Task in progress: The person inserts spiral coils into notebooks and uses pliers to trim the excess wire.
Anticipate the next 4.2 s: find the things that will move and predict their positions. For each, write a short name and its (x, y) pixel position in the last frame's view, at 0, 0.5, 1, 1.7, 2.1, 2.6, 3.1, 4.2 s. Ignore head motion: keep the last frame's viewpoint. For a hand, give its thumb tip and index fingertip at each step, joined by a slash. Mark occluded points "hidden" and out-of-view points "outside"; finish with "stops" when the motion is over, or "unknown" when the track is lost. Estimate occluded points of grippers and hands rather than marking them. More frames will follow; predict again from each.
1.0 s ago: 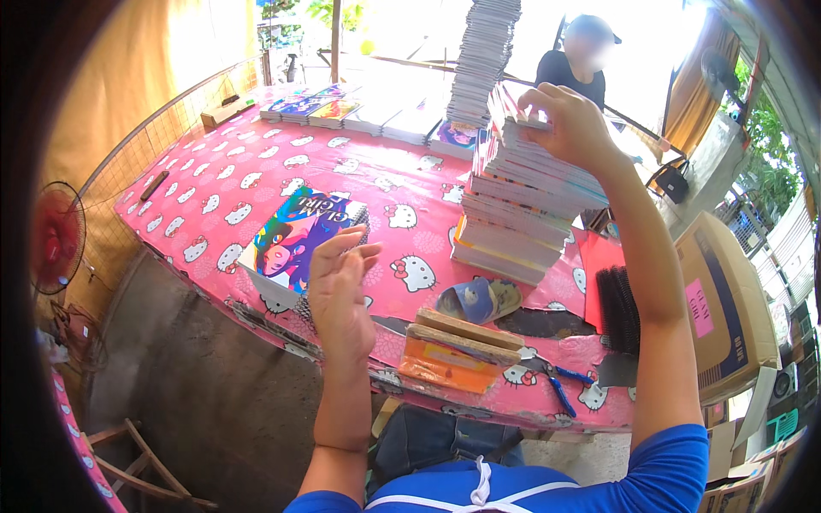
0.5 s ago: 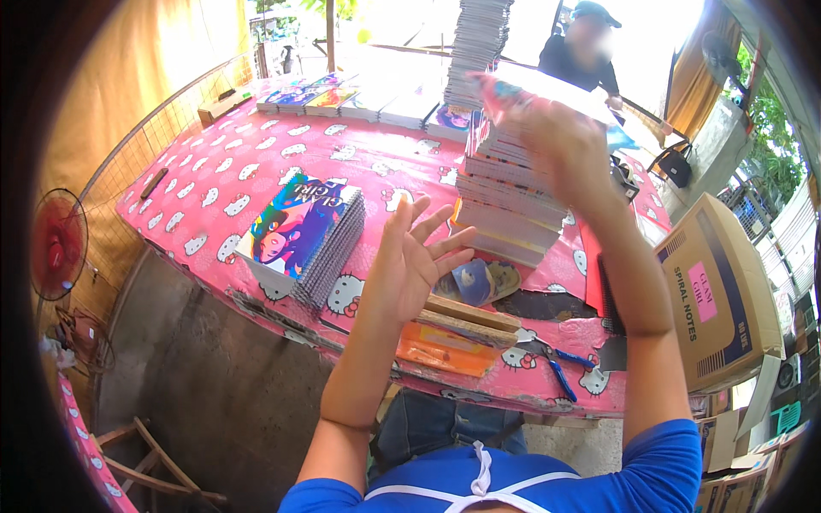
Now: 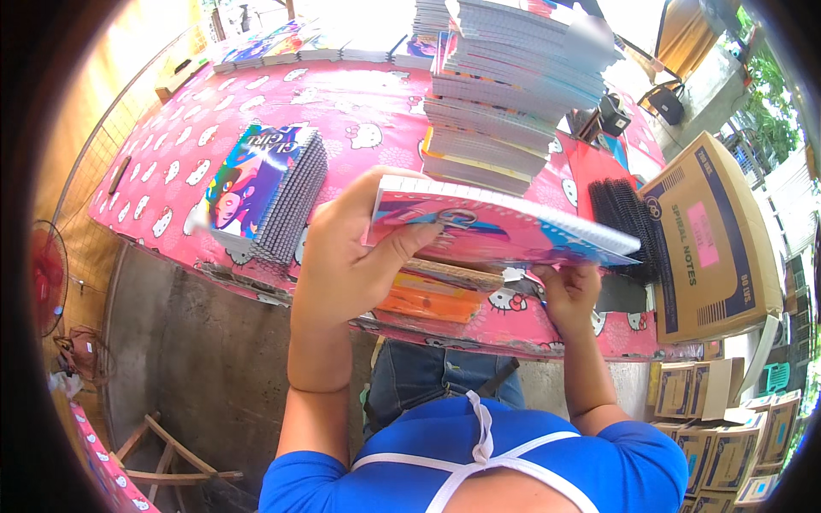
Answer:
pink and blue punched notebook: (500, 228) (454, 253) (465, 251) (453, 249) (455, 250) (451, 252) (449, 255) (444, 259)
black spiral coil: hidden hidden hidden (598, 211) (559, 268) (561, 267) (562, 270) (541, 280)
left hand: (431, 228)/(423, 183) (390, 227)/(351, 176) (439, 249)/(372, 192) (518, 262)/(516, 250) (519, 266)/(513, 262) (519, 271)/(515, 262) (520, 270)/(514, 266) (511, 281)/(510, 270)
right hand: (529, 269)/(541, 243) (498, 299)/(505, 271) (620, 189)/(648, 196) (590, 195)/(601, 194) (553, 274)/(556, 254) (546, 274)/(553, 262) (550, 271)/(552, 255) (541, 272)/(536, 254)

